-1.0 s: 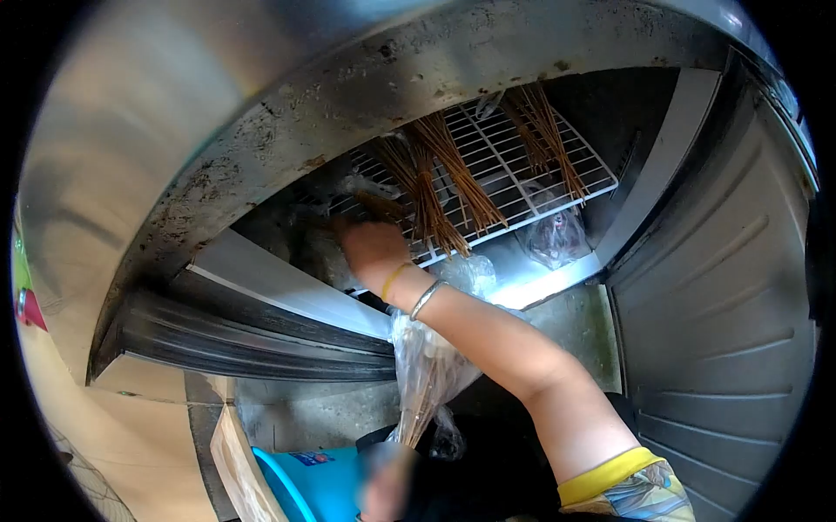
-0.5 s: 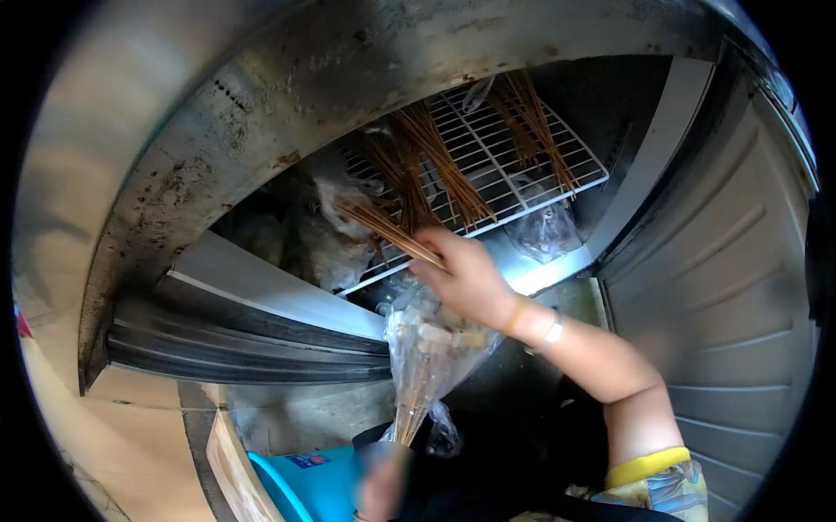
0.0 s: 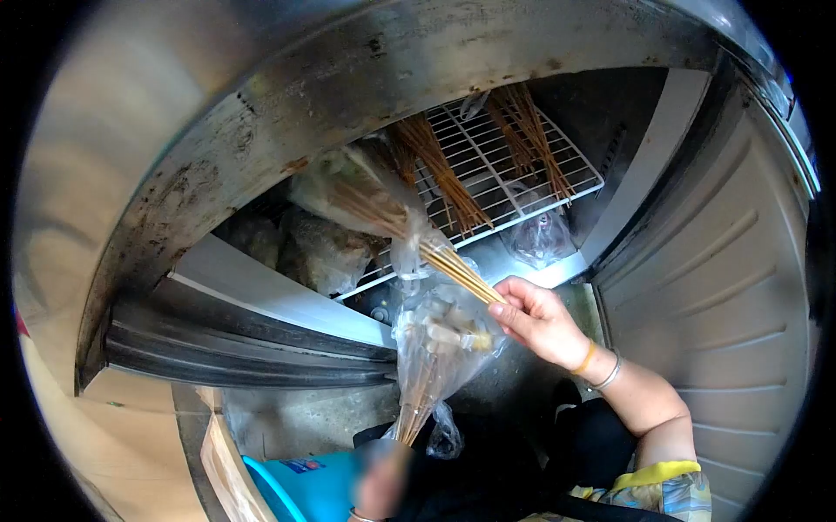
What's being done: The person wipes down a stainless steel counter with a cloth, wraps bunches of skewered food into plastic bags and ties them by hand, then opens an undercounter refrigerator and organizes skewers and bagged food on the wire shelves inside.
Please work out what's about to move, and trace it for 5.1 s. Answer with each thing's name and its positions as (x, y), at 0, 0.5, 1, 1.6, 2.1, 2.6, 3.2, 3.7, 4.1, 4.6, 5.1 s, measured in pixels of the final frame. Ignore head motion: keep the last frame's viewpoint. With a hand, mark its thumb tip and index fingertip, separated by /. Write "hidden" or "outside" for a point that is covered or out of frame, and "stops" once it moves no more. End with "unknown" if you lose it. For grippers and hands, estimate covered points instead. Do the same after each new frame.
bagged bunch of white food skewers: (434, 356) (423, 370) (425, 373) (440, 366) (521, 340) (557, 350) (350, 243) hidden hidden hidden hidden
bagged bunch of brown skewers: (385, 222) (368, 223) (339, 185) (347, 205) (347, 205) (347, 205) (347, 205) (347, 205) (347, 205) hidden hidden
stainless steel refrigerator door: (705, 287) (705, 287) (705, 287) (705, 287) (705, 287) (705, 287) (705, 287) (705, 287) (705, 287) (705, 287) (735, 397)
left hand: (397, 471)/(395, 458) (395, 482)/(387, 467) (398, 483)/(388, 468) (394, 484)/(387, 469) (431, 480)/(423, 462) (455, 468)/(451, 446) (411, 384)/(413, 376) (345, 214)/(356, 216) (346, 191)/(357, 186) (437, 358)/(442, 348) outside
right hand: (490, 309)/(492, 308) (428, 273)/(425, 293) (341, 200)/(344, 212) (429, 208)/(423, 191) (604, 369)/(597, 348) (515, 414)/(505, 396) (531, 374)/(523, 362) (520, 385)/(515, 371) (519, 394)/(517, 374) (547, 402)/(545, 396) unknown

